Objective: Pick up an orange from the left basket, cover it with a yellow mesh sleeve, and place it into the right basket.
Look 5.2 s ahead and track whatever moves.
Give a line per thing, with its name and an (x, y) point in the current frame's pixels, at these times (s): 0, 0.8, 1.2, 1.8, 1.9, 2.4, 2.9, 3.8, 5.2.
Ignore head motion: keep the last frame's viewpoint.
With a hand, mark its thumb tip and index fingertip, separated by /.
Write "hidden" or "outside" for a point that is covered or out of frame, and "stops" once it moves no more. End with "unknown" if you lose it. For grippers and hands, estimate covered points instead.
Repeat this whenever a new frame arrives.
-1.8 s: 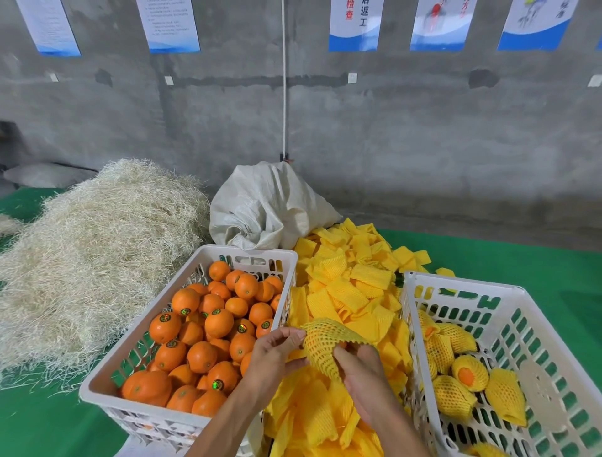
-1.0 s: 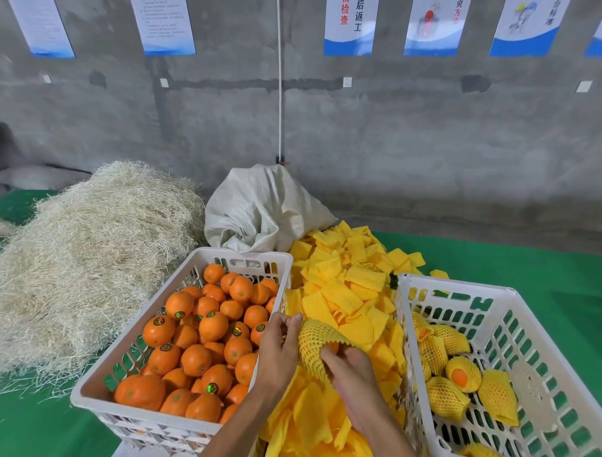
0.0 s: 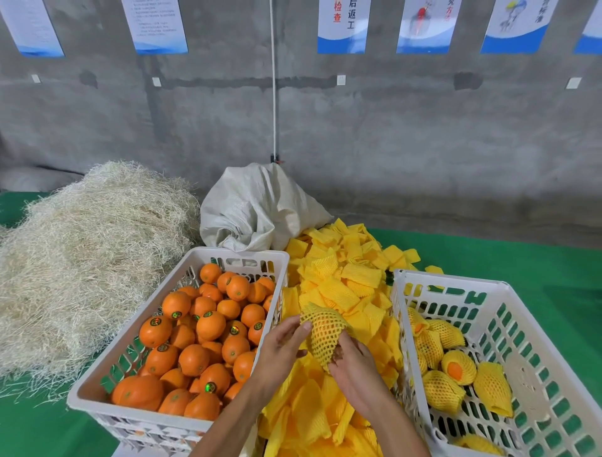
orange in yellow mesh sleeve: (325, 333) (387, 322) (459, 342) (423, 336) stops
yellow mesh sleeve: hidden hidden hidden hidden hidden hidden (292, 368) (296, 338) (310, 339)
left hand: (311, 325)/(315, 317) (371, 328)/(365, 320) (441, 343)/(426, 318) (416, 326)/(417, 316) (386, 322)/(390, 311) (270, 316)/(271, 310) (276, 321)/(282, 321) (286, 333)/(284, 339) (310, 362)/(302, 359)
right hand: (339, 330)/(337, 328) (382, 326)/(415, 320) (456, 339)/(481, 338) (445, 346)/(448, 331) (420, 331)/(420, 315) (284, 375)/(289, 363) (285, 372)/(288, 365) (309, 333)/(306, 330) (322, 353)/(321, 358)

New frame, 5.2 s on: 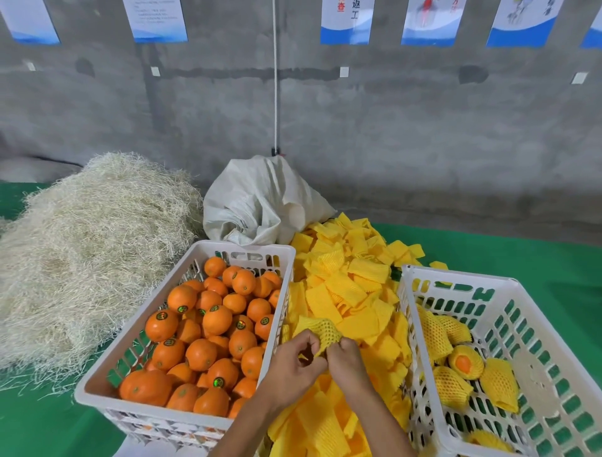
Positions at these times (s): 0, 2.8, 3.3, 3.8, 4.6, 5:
yellow mesh sleeve: (321, 335) (344, 346) (344, 342) (343, 341) (335, 334) (332, 330)
orange: hidden hidden hidden (337, 334) (331, 324) (324, 311)
left hand: (321, 359)/(313, 355) (333, 326)/(328, 328) (335, 321)/(330, 326) (329, 310)/(321, 323) (316, 290)/(302, 323) (304, 281)/(293, 312)

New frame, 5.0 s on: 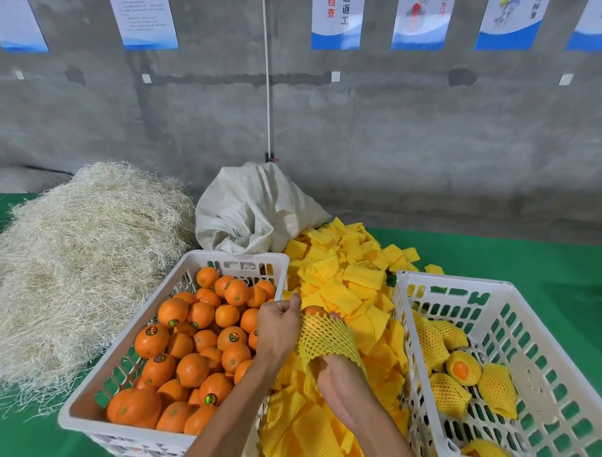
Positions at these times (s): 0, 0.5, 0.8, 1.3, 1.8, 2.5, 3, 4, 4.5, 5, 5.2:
yellow mesh sleeve: (326, 342) (332, 345) (321, 341) (321, 328) (331, 330) (432, 333) (445, 343) (473, 376) stops
orange: (318, 322) (325, 339) (315, 347) (321, 335) (334, 330) (437, 335) (447, 345) (470, 371) stops
orange: hidden hidden hidden hidden hidden hidden hidden hidden hidden (234, 340) (248, 305)
left hand: (297, 292)/(286, 325) (304, 294)/(294, 325) (297, 301)/(285, 322) (288, 301)/(294, 325) (319, 297)/(312, 320) (423, 303)/(410, 336) (447, 328)/(452, 335) (262, 324)/(248, 319) (239, 348)/(220, 341) (249, 340)/(223, 345) (262, 298)/(239, 317)
right hand: (317, 352)/(311, 334) (316, 352)/(313, 374) (308, 364)/(306, 374) (314, 345)/(325, 344) (355, 327)/(371, 309) (447, 337)/(451, 316) (453, 359)/(474, 338) (304, 353)/(312, 332) (298, 362)/(312, 338) (311, 332)/(315, 310) (313, 322)/(319, 322)

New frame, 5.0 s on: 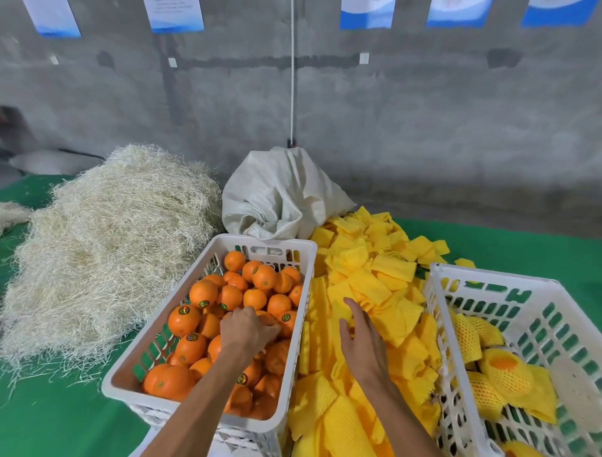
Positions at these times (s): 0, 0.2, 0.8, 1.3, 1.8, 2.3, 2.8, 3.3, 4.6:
orange: (264, 323) (281, 289) (358, 338) (353, 315) (366, 326) (371, 336) (368, 343) (369, 342) (391, 331)
yellow mesh sleeve: hidden hidden hidden (374, 307) (388, 317) (391, 321) (400, 320) (402, 321) (395, 335)
left hand: (278, 324)/(253, 328) (295, 284)/(272, 301) (388, 307)/(374, 321) (381, 317)/(364, 315) (387, 336)/(380, 317) (397, 347)/(387, 327) (393, 356)/(382, 336) (395, 357)/(384, 342) (382, 321)/(379, 321)
right hand: (342, 320)/(346, 299) (346, 311)/(352, 310) (372, 322)/(372, 323) (381, 317)/(370, 299) (390, 329)/(397, 330) (397, 342)/(404, 350) (401, 327)/(388, 310) (397, 316)/(389, 303) (388, 315)/(373, 312)

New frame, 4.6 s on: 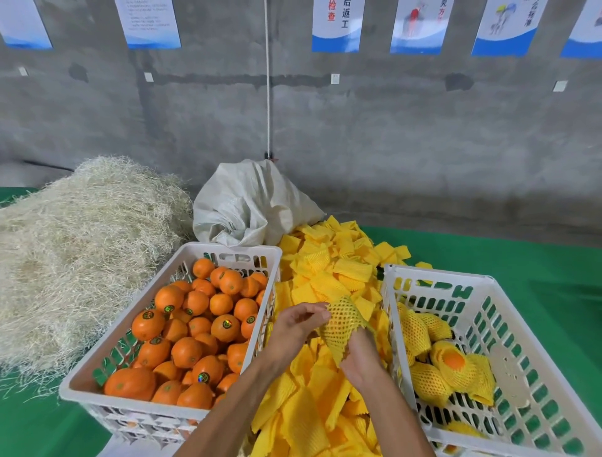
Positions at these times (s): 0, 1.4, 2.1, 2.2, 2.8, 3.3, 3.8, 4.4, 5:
orange: (339, 323) (318, 327) (322, 322) (326, 322) (393, 316) (459, 336) (436, 332) hidden hidden
yellow mesh sleeve: (342, 326) (317, 327) (319, 322) (322, 321) (393, 316) (461, 336) (438, 332) (420, 401) (420, 401)
left hand: (329, 313)/(328, 315) (303, 293)/(298, 311) (295, 292)/(302, 303) (296, 292)/(303, 301) (397, 320)/(384, 308) (436, 322)/(429, 312) (410, 302)/(412, 303) (254, 311)/(251, 300) (196, 349)/(197, 340)
right hand: (337, 309)/(325, 308) (320, 313)/(337, 342) (315, 314)/(334, 292) (309, 325)/(327, 289) (414, 304)/(405, 306) (461, 325)/(484, 332) (447, 331)/(458, 319) (293, 346)/(303, 324) (292, 341)/(294, 326)

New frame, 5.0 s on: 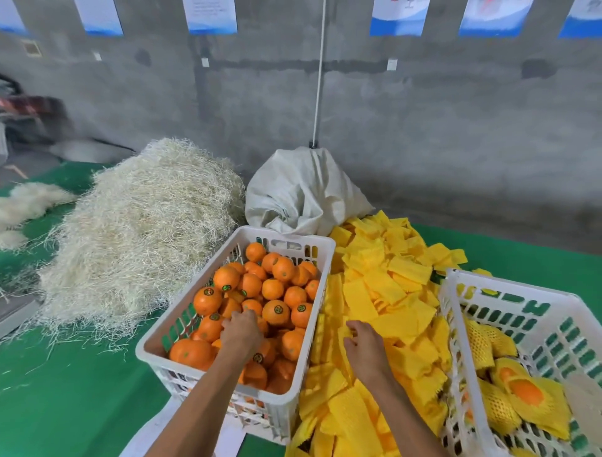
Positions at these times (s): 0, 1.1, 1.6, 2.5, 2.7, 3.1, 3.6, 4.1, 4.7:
orange: (255, 326) (375, 329) hidden hidden hidden (370, 352) (364, 297) (364, 300) (380, 332)
yellow mesh sleeve: hidden (383, 299) (387, 316) (405, 312) (406, 313) (408, 326) (392, 329) (383, 328) (390, 337)
left hand: (251, 329)/(251, 321) (376, 301)/(378, 303) (385, 317)/(367, 329) (383, 335)/(374, 328) (390, 340)/(377, 338) (381, 330)/(372, 342) (372, 288)/(361, 284) (367, 283)/(355, 291) (400, 311)/(396, 312)
right hand: (346, 336)/(347, 321) (402, 309)/(401, 300) (396, 322)/(409, 343) (416, 318)/(406, 309) (409, 332)/(414, 329) (415, 338)/(412, 345) (387, 315)/(387, 319) (380, 323)/(389, 316) (381, 327)/(376, 325)

